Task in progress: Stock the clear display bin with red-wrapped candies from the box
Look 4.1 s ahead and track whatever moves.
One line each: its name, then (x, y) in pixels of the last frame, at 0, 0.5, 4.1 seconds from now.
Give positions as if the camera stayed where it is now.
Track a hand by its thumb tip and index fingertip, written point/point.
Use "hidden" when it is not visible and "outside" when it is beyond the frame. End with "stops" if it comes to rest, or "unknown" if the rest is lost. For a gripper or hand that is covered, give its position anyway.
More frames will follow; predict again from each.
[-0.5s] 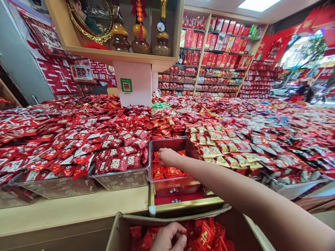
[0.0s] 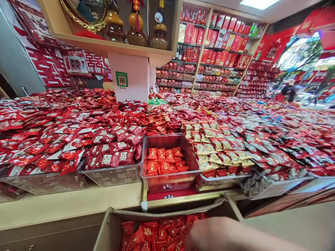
right hand: outside outside/(177, 245) unknown

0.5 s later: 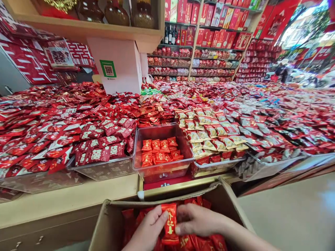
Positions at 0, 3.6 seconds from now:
left hand: (171, 210)/(177, 211) (164, 236)/(163, 232)

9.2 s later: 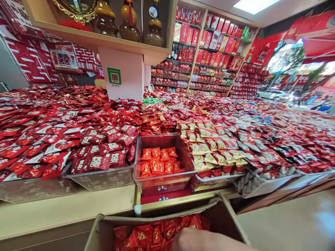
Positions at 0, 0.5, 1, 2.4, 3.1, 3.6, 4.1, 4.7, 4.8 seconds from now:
red-wrapped candy with gold lettering: hidden hidden hidden hidden outside (172, 248) (171, 235) (171, 228) (170, 225)

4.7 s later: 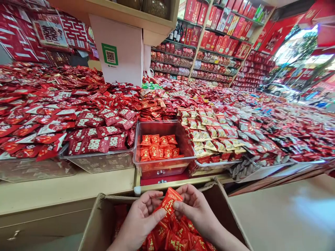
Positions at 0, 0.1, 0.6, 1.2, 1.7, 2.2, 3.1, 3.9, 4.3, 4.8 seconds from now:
left hand: (165, 208)/(163, 194) (164, 208)/(162, 191) (160, 203)/(161, 195) (163, 210)/(165, 203) (163, 212)/(166, 207) (162, 212)/(166, 208) stops
right hand: (174, 205)/(176, 199) (176, 204)/(176, 197) (178, 137)/(173, 132) (173, 144)/(172, 146) (175, 143)/(173, 142) (172, 141)/(170, 142) (154, 147)/(154, 147) (149, 163)/(145, 165) (148, 162)/(145, 164) (147, 163)/(143, 166)

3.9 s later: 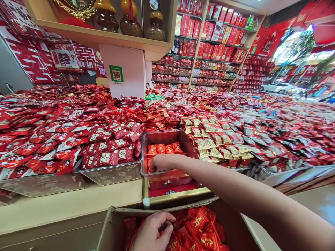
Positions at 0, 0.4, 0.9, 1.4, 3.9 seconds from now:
right hand: (157, 173)/(153, 175) (156, 172)/(153, 174) (155, 173)/(151, 176) (158, 172)/(153, 175) (201, 241)/(193, 230)

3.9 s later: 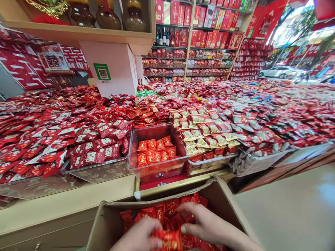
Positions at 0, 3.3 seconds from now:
right hand: (185, 227)/(179, 218) (144, 152)/(142, 153)

